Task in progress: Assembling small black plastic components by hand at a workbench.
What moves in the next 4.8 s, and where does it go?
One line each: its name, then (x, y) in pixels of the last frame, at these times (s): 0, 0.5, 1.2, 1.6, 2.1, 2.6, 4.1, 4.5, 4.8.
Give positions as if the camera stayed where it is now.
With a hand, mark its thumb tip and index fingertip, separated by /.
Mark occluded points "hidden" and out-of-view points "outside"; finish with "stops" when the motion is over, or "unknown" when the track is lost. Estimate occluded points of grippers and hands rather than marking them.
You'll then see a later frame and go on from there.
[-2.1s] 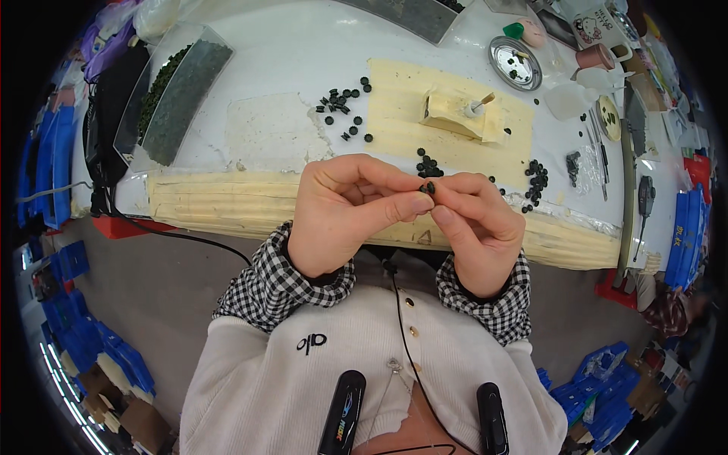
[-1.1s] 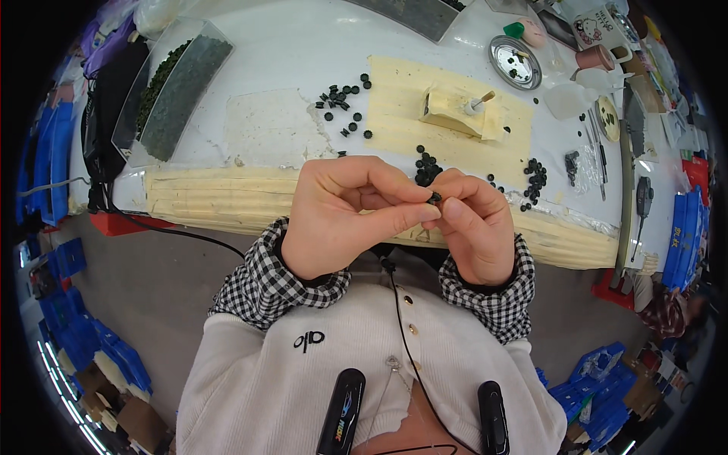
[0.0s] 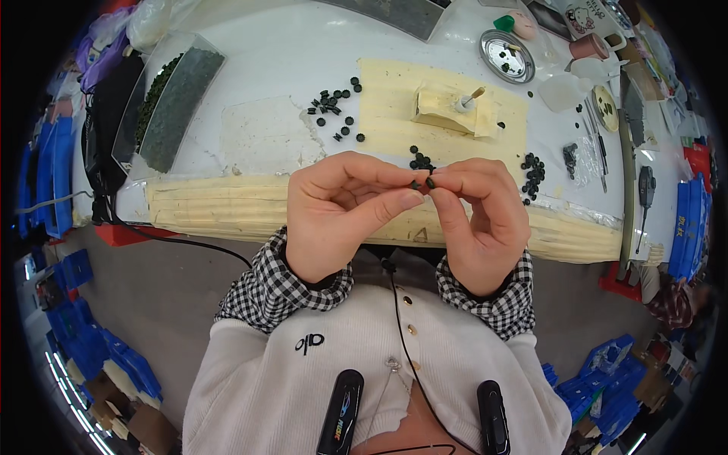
small black plastic disc: (430, 182) (426, 187) (423, 180) (418, 175) stops
right hand: (435, 193)/(442, 180) (431, 195)/(439, 182) (437, 197)/(435, 178) (432, 200)/(428, 174) (426, 209)/(422, 181) stops

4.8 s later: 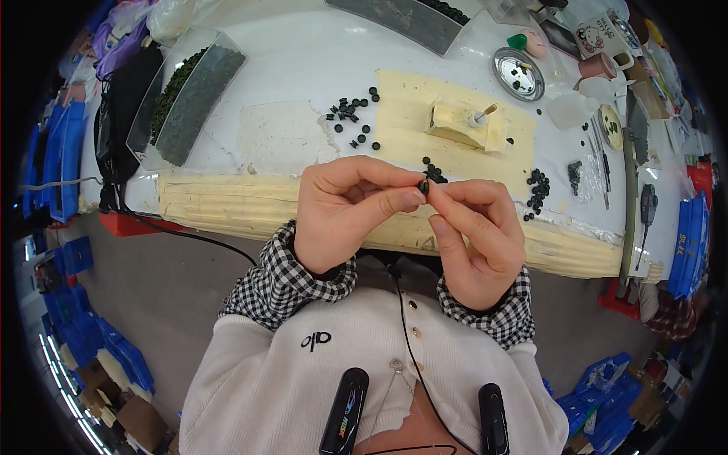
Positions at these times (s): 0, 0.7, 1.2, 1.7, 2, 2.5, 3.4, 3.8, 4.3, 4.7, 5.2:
small black plastic wheel: (422, 187) (414, 172) (413, 185) (410, 190) (412, 189) (410, 187) (400, 169) (402, 170) (409, 181) stops
small black plastic disc: (425, 187) (417, 172) (414, 185) (411, 190) (413, 189) (412, 187) (404, 169) (406, 170) (411, 181) stops
needle applicator with taped handle: (487, 111) (488, 112) (526, 137) (457, 187) (454, 185) (451, 182) (486, 121) stops
left hand: (409, 199)/(414, 179) (403, 184)/(408, 162) (392, 186)/(410, 174) (389, 183)/(417, 178) (389, 184)/(418, 179) (390, 182)/(417, 176) (388, 183)/(393, 161) (390, 185)/(395, 162) (395, 193)/(404, 173) stops
right hand: (436, 217)/(432, 188) (504, 120)/(513, 106) (539, 139)/(546, 127) (489, 183)/(484, 164) (478, 186)/(477, 164) (473, 181)/(474, 161) (499, 125)/(507, 106) (435, 206)/(429, 171) (425, 216)/(420, 180) stops

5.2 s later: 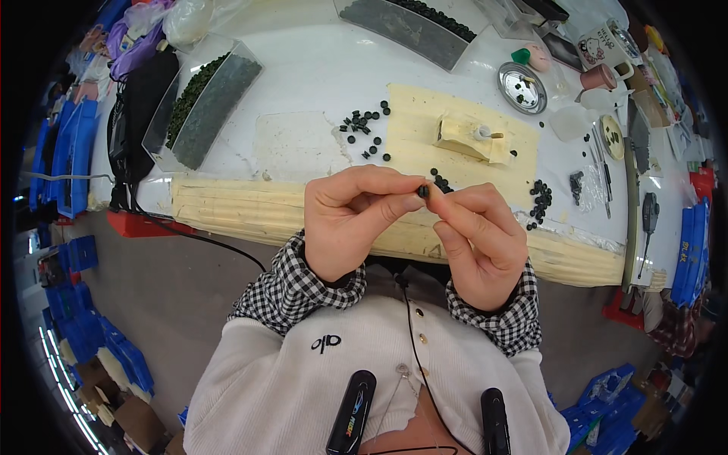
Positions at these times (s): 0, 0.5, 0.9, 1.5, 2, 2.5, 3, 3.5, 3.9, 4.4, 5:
small black plastic wheel: (422, 192) (422, 193) (423, 192) (424, 190) (423, 190) (396, 164) stops
small black plastic disc: (424, 192) (424, 193) (426, 192) (426, 190) (425, 190) (395, 164) stops
left hand: (411, 203)/(416, 185) (407, 204)/(416, 186) (408, 206)/(417, 187) (408, 199)/(416, 184) (411, 201)/(416, 180) (375, 171)/(385, 154) (416, 177)/(432, 166) (423, 218)/(430, 205) (418, 198)/(437, 184) (421, 205)/(432, 186) (427, 213)/(434, 193)

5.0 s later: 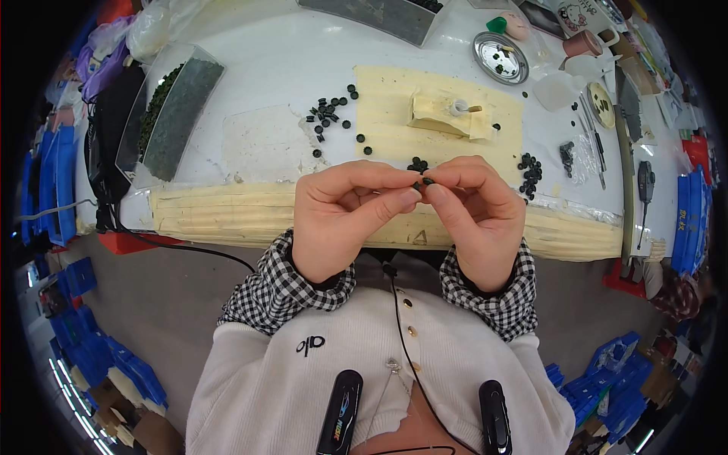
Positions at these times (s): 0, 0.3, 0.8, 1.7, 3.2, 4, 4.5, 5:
right hand: (433, 193)/(431, 177) (430, 198)/(432, 182) (428, 203)/(427, 181) (427, 206)/(423, 183) (425, 209)/(422, 185) stops

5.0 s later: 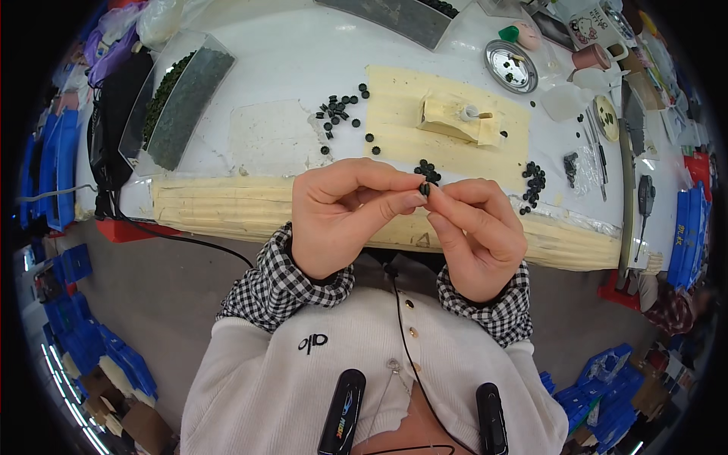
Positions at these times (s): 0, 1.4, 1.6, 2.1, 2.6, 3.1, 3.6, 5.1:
needle applicator with taped handle: (482, 115) (482, 115) (482, 115) (483, 115) (467, 171) (449, 168) (446, 168) (442, 169)
small black plastic wheel: (423, 189) (419, 188) (419, 188) (401, 167) stops
small black plastic disc: (427, 189) (422, 188) (423, 188) (402, 167) stops
left hand: (407, 203)/(415, 181) (406, 201)/(413, 183) (406, 200)/(413, 182) (376, 166)/(402, 157) (381, 172)/(409, 166) (380, 171)/(410, 165) (378, 170)/(409, 164) (383, 169)/(405, 167)
right hand: (433, 217)/(431, 190) (429, 213)/(427, 189) (429, 214)/(426, 187) (491, 127)/(497, 113) (497, 168)/(496, 151) (472, 170)/(467, 150) (458, 172)/(464, 151) (455, 169)/(460, 154)

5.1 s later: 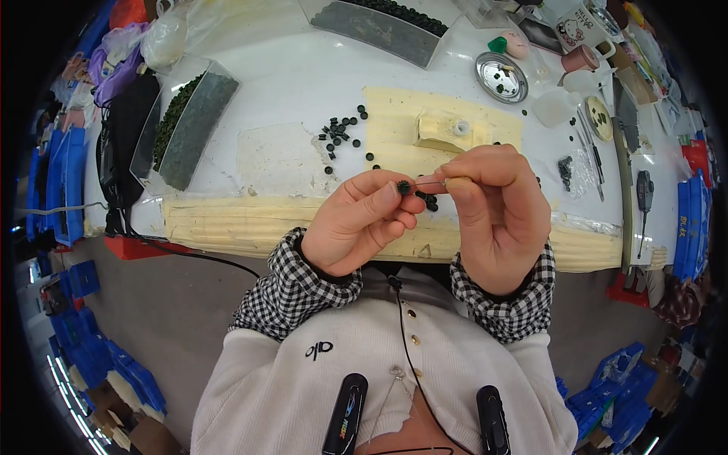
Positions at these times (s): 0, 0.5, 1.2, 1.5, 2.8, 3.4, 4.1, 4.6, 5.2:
needle applicator with taped handle: (436, 183) (474, 139) (463, 128) stops
left hand: (383, 186)/(403, 183) (379, 186)/(405, 178) (383, 187)/(408, 181) (384, 188)/(409, 184) (392, 205)/(399, 183) stops
right hand: (447, 183)/(451, 169) (497, 143)/(502, 137) (474, 132)/(483, 112) (478, 150)/(490, 130) (423, 220)/(418, 189) (425, 222)/(418, 192) (423, 224)/(416, 194) stops

